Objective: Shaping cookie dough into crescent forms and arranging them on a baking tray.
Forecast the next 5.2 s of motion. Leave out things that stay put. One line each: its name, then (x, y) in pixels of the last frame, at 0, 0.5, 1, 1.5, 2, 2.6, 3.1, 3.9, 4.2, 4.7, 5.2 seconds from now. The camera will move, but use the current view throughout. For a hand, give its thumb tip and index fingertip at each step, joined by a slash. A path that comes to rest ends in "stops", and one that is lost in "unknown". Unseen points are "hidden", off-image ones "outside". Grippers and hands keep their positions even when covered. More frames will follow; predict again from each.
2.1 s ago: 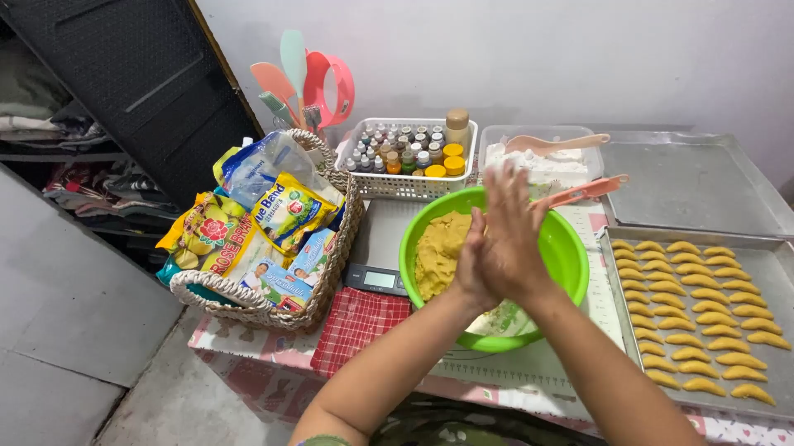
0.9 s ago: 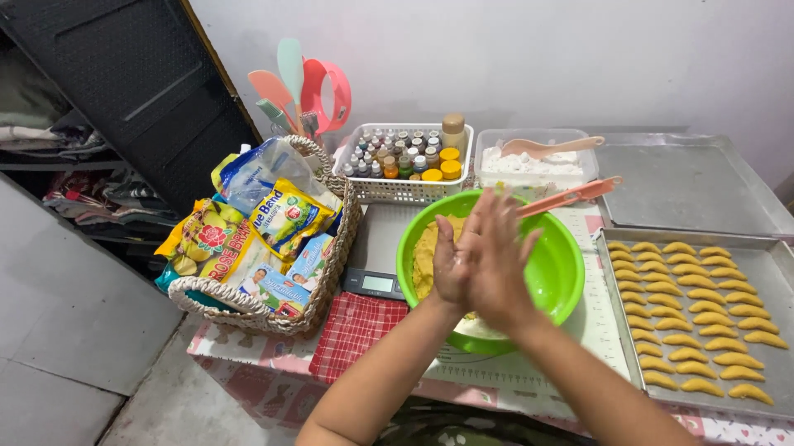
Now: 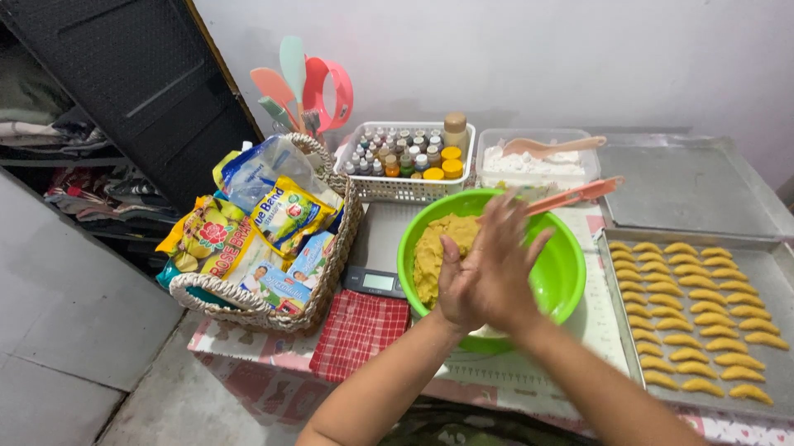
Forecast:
yellow dough crescent: hidden (488, 261) (486, 269) (484, 277) (475, 272) (464, 266) (477, 284) (445, 286) (446, 288) (447, 288) (454, 282)
left hand: (438, 228)/(499, 189) (431, 236)/(496, 212) (436, 227)/(469, 254) (428, 232)/(497, 213) (431, 227)/(497, 204) (445, 230)/(513, 225) (431, 242)/(494, 231) (401, 251)/(453, 234) (399, 253)/(452, 234) (399, 253)/(452, 234) (406, 248)/(455, 232)
right hand: (487, 229)/(528, 175) (481, 213)/(534, 160) (448, 244)/(495, 174) (508, 194)/(542, 146) (442, 235)/(483, 173) (447, 238)/(485, 187) (507, 208)/(522, 179) (503, 272)/(504, 240) (516, 263)/(519, 249) (519, 261)/(518, 241) (468, 304)/(468, 268)

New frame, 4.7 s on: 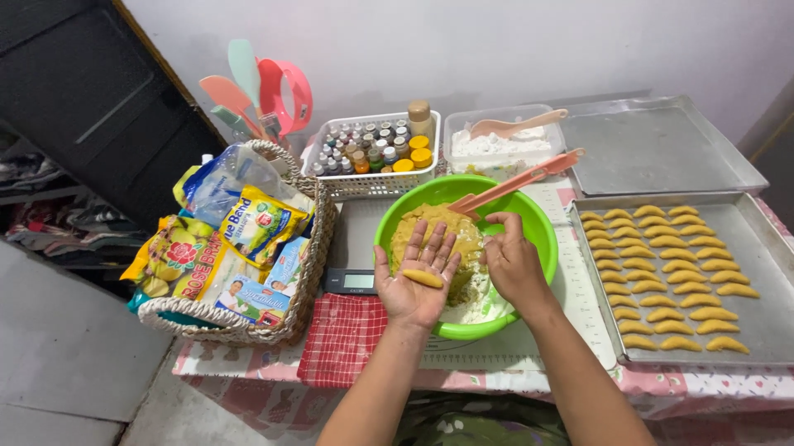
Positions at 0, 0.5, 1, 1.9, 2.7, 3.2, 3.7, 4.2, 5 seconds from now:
yellow dough crescent: (423, 278) (431, 271) (452, 256) (459, 242) (524, 245) (738, 282) (768, 301) (756, 307) (740, 304)
left hand: (371, 249)/(423, 223) (378, 243)/(426, 221) (430, 224)/(447, 207) (453, 248)/(451, 234) (446, 248)/(426, 218) (442, 253)/(431, 223) (442, 256)/(439, 228) stops
right hand: (489, 242)/(487, 223) (444, 291)/(440, 256) (454, 268)/(456, 249) (458, 257)/(458, 230) (519, 254)/(524, 236) (728, 291)/(752, 270) (759, 302)/(768, 287) (746, 315)/(755, 301) (789, 317)/(769, 299)

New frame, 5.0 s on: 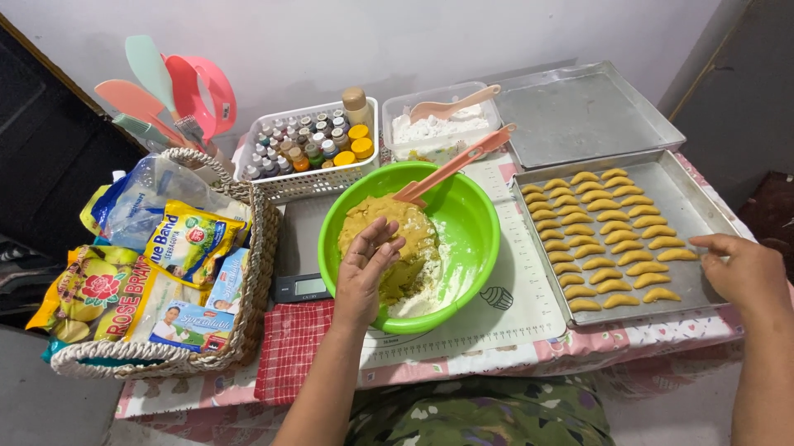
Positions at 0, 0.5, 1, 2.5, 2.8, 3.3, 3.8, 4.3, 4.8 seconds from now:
small yellow dough piece: hidden hidden hidden (391, 181) (390, 178) (402, 167) (391, 175) (396, 177) (407, 167)
left hand: (387, 248)/(383, 220) (364, 237)/(373, 217) (338, 188)/(371, 172) (408, 197)/(390, 166) (403, 193)/(392, 170) (417, 205)/(387, 147) (395, 187)/(387, 161) (400, 188)/(389, 164) (395, 185)/(379, 159)
right hand: (712, 257)/(695, 243) (711, 264)/(721, 241) (481, 238)/(474, 208) (405, 160)/(391, 159) (387, 167)/(391, 143) (396, 167)/(398, 160) (394, 181)/(390, 149) (401, 178)/(401, 159) (419, 158)/(409, 151)

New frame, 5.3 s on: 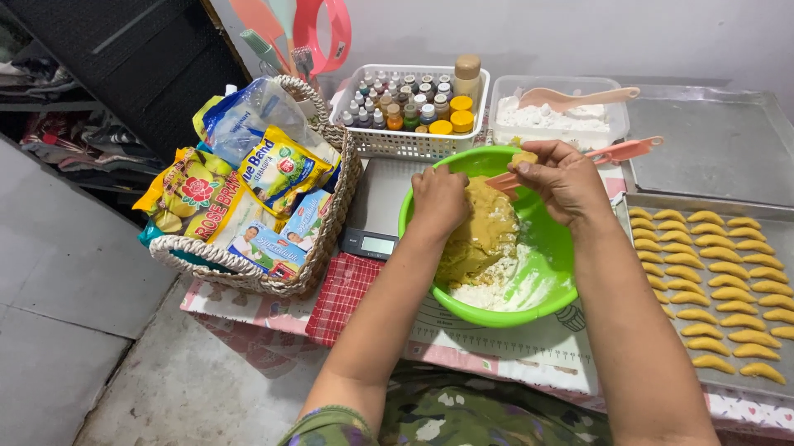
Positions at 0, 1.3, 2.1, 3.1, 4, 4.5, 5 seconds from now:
small yellow dough piece: (522, 160) (463, 164) stops
left hand: (467, 203)/(462, 190) (451, 148)/(468, 142) stops
right hand: (518, 168)/(525, 147) (474, 301)/(481, 305) (526, 240)/(524, 228) (533, 259)/(521, 262) (556, 219)/(558, 205) (542, 229)/(529, 211) (529, 220)/(519, 223)

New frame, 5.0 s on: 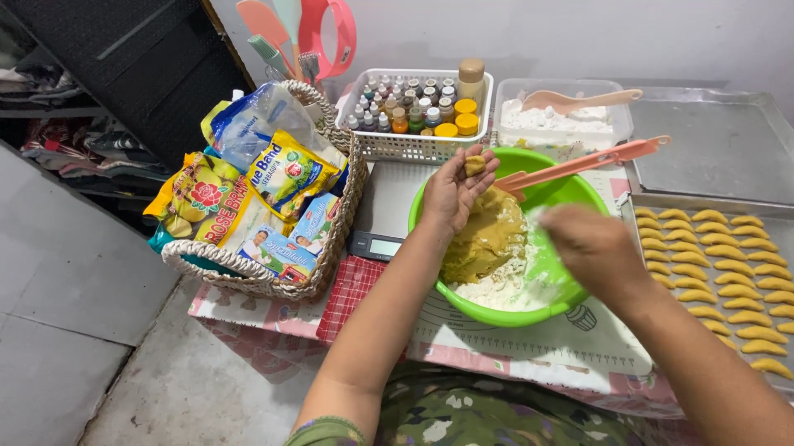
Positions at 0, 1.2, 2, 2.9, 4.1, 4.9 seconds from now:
small yellow dough piece: (474, 165) (505, 210) (512, 207) (515, 206) hidden hidden
left hand: (461, 151)/(480, 146) (478, 171)/(513, 187) (523, 210)/(524, 202) (506, 197)/(516, 198) (460, 161)/(521, 168) (453, 172)/(509, 178)
right hand: (540, 225)/(530, 228) (521, 219)/(515, 186) (514, 216)/(517, 199) (517, 224)/(520, 192) (501, 232)/(494, 187) (515, 171)/(510, 174)

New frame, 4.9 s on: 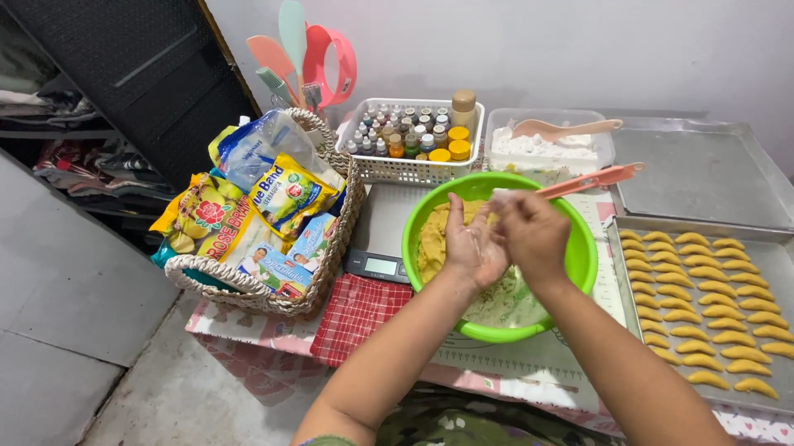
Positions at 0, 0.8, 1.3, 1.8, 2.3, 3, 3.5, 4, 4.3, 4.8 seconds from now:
small yellow dough piece: hidden hidden hidden hidden hidden (491, 247) (489, 245) (486, 243) (502, 263) hidden
left hand: (445, 195)/(497, 201) (456, 193)/(486, 204) (450, 183)/(511, 178) (457, 184)/(531, 175) (452, 192)/(523, 174) (446, 195)/(513, 185) (479, 191)/(531, 204) (456, 190)/(511, 195) (470, 192)/(539, 202) (454, 187)/(516, 179)
right hand: (501, 194)/(498, 197) (512, 205)/(486, 198) (448, 233)/(473, 169) (453, 260)/(486, 185) (485, 207)/(531, 147) (512, 191)/(517, 149) (472, 217)/(503, 148) (487, 201)/(502, 140) (477, 198)/(501, 127) (473, 210)/(481, 157)

